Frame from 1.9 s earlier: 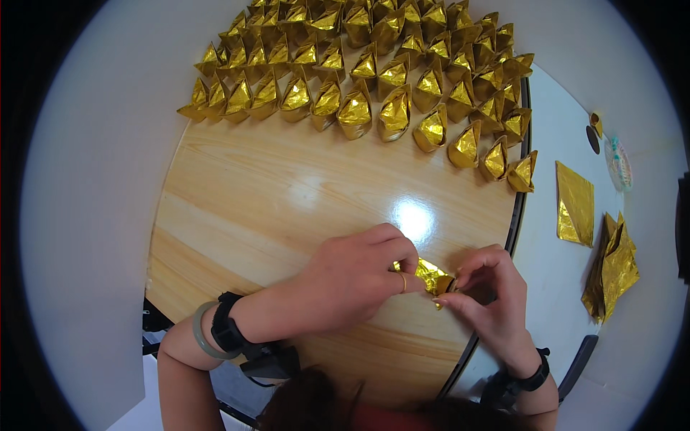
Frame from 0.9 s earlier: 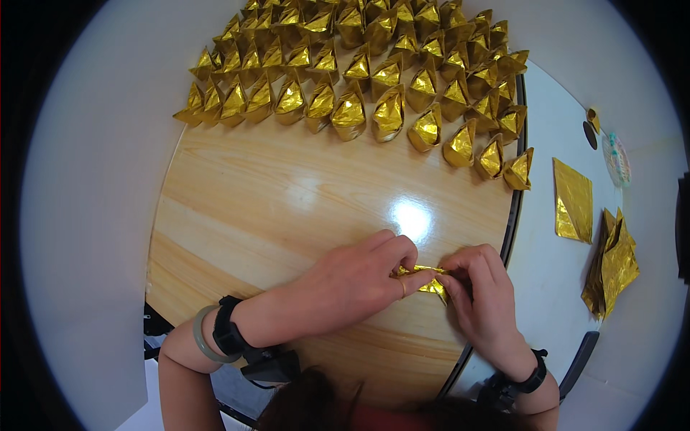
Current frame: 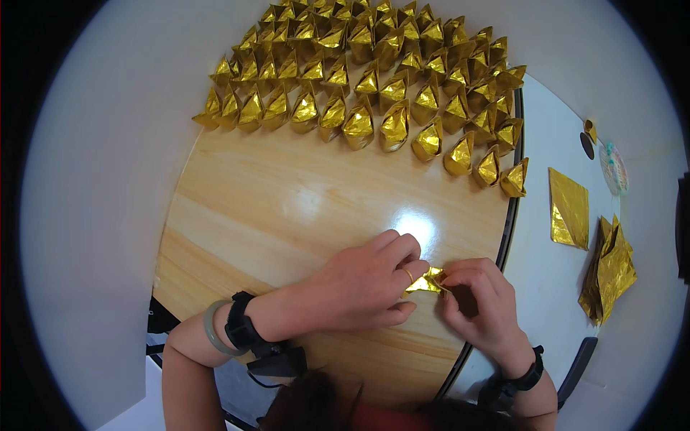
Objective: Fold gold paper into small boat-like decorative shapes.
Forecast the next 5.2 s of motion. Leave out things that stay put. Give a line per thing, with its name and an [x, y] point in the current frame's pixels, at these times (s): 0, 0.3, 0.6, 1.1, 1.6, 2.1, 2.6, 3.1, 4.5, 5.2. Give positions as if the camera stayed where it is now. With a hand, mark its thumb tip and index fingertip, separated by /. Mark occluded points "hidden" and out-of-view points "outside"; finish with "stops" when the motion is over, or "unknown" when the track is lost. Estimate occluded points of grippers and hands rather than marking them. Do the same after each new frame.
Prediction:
folded gold paper boat: [429, 280] [429, 278] [427, 280] [427, 274] [430, 290] [425, 299] [425, 275] [432, 277] [422, 279] [421, 278]
left hand: [405, 296]/[425, 270] [402, 288]/[428, 270] [407, 283]/[414, 271] [407, 284]/[425, 259] [414, 291]/[426, 278] [417, 297]/[424, 293] [407, 283]/[425, 276] [402, 278]/[423, 265] [399, 280]/[423, 266] [406, 276]/[419, 261]
right hand: [449, 293]/[452, 280] [451, 294]/[453, 286] [444, 296]/[446, 283] [440, 288]/[452, 264] [431, 308]/[443, 280] [441, 305]/[454, 290] [450, 292]/[445, 287] [453, 286]/[463, 259] [449, 291]/[447, 275] [440, 293]/[440, 276]

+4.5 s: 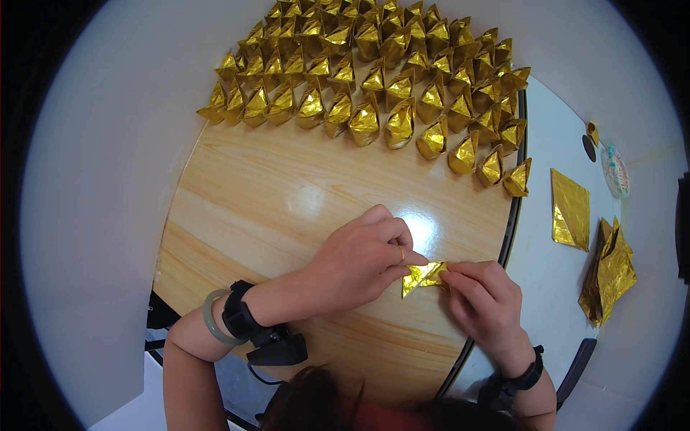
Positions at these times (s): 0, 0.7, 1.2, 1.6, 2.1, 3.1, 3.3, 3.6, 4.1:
folded gold paper boat: [425, 276] [424, 275] [422, 277] [421, 281] [419, 283] [420, 281] [419, 284] [418, 281] [432, 293]
left hand: [402, 276]/[425, 263] [409, 273]/[422, 258] [412, 280]/[426, 259] [411, 275]/[423, 258] [414, 296]/[425, 266] [414, 280]/[413, 268] [414, 286]/[414, 269] [417, 292]/[415, 270] [426, 287]/[429, 274]
right hand: [451, 288]/[449, 272] [442, 290]/[442, 273] [442, 289]/[445, 278] [444, 287]/[449, 280] [433, 292]/[445, 272] [430, 292]/[446, 271] [430, 288]/[449, 265] [428, 286]/[446, 264] [439, 270]/[452, 268]

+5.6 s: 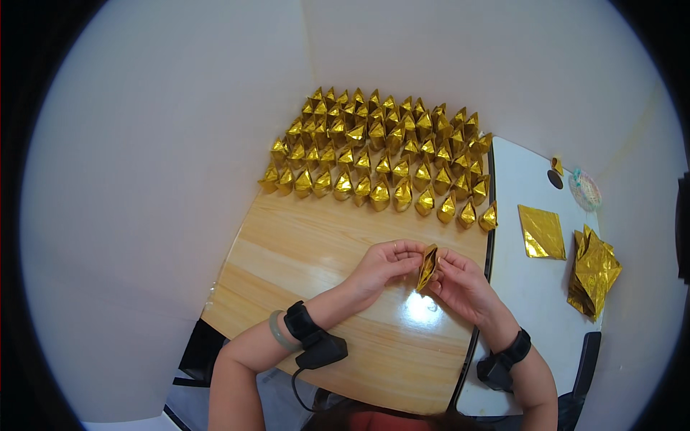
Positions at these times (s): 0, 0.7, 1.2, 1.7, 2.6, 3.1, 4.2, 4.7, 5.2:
folded gold paper boat: [428, 267] [421, 270] [427, 261] [427, 268] [427, 237] [420, 147] [418, 145] [411, 142] [412, 141]
left hand: [416, 259]/[424, 250] [419, 256]/[421, 247] [423, 256]/[435, 237] [425, 269]/[431, 243] [405, 235]/[417, 232] [421, 251]/[431, 251] [426, 255]/[435, 255] stops
right hand: [440, 262]/[429, 257] [437, 263]/[429, 267] [444, 259]/[422, 246] [439, 260]/[422, 251] [440, 254]/[439, 246] [427, 148]/[431, 143] [428, 146]/[429, 143] [420, 146]/[421, 142] [421, 138]/[424, 135]

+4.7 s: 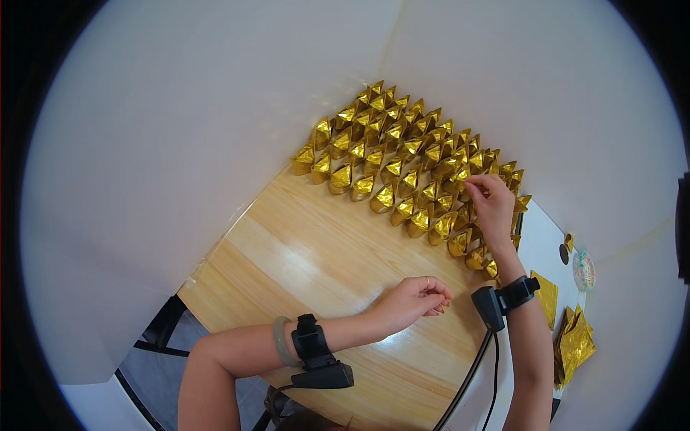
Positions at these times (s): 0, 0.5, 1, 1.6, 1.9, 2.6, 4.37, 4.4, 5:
folded gold paper boat: [460, 177] [463, 177] [489, 197] [474, 168] [467, 179] [466, 186] [458, 181] stops
left hand: [443, 297]/[449, 298] [441, 297]/[448, 299] [435, 294]/[442, 296] [437, 299]/[444, 300] [437, 303]/[444, 303] [439, 302]/[445, 303] [445, 284]/[447, 282] [452, 271]/[452, 267] [457, 219]/[456, 215]
right hand: [468, 184]/[470, 181] [473, 178]/[476, 175] [500, 206]/[502, 197] [478, 177]/[479, 176] [479, 181]/[478, 180] [477, 192]/[477, 193] [469, 192]/[467, 188] stops

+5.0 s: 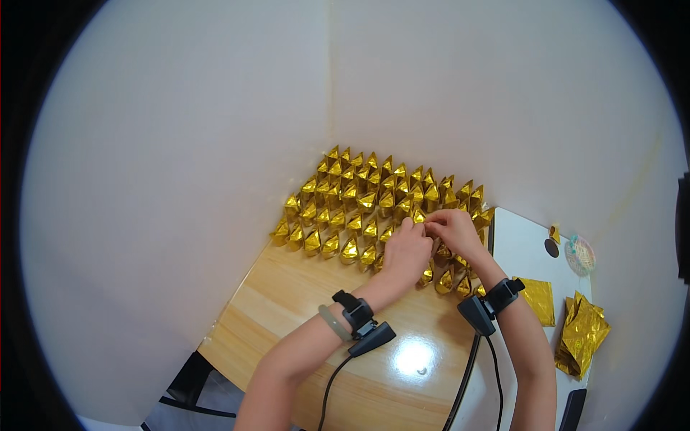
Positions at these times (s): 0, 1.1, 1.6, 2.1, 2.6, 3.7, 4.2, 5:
folded gold paper boat: [418, 217] [416, 215] [418, 213] [433, 228] stops
square gold paper sheet: [538, 301] [538, 301] [538, 301] [538, 301] [538, 301] [461, 371] [435, 344] [432, 322]
left hand: [425, 251]/[424, 247] [367, 223]/[373, 219] [366, 220]/[373, 215] [400, 258]/[410, 256] [433, 338]/[437, 337] [440, 321]/[451, 303] [413, 345]/[429, 323] [406, 325]/[398, 316]
right hand: [427, 225]/[427, 223] [422, 226]/[427, 223] [420, 226]/[427, 223] [500, 231]/[502, 228] [545, 355]/[578, 316] [480, 348]/[469, 335] [450, 354]/[452, 326] [454, 333]/[462, 304]

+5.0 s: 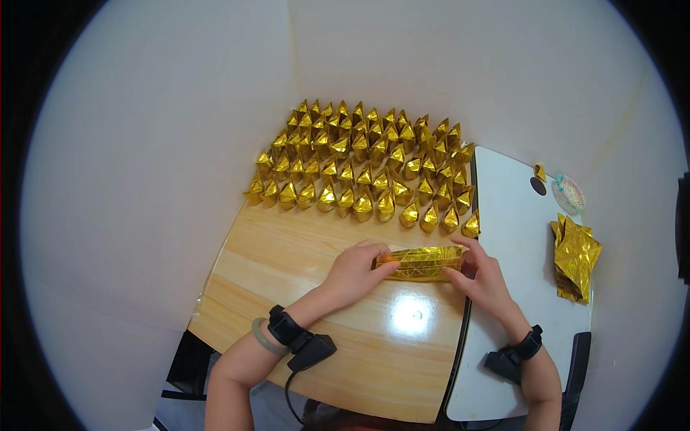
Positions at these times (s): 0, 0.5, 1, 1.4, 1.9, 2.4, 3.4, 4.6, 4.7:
square gold paper sheet: [422, 264] [420, 270] [419, 277] [418, 270] [417, 278] [404, 277] [418, 273] [408, 281] [411, 280]
left hand: [395, 270]/[385, 262] [395, 277]/[395, 242] [393, 270]/[393, 259] [387, 280]/[391, 273] [386, 297]/[394, 282] [384, 297]/[398, 277] [399, 292]/[412, 290] [403, 309]/[410, 289] [405, 310]/[407, 291]
right hand: [446, 274]/[450, 243] [450, 280]/[446, 250] [448, 282]/[445, 262] [459, 279]/[453, 270] [457, 290]/[454, 288] [429, 307]/[418, 282] [433, 307]/[429, 286] [437, 298]/[434, 289] [436, 297]/[436, 288]

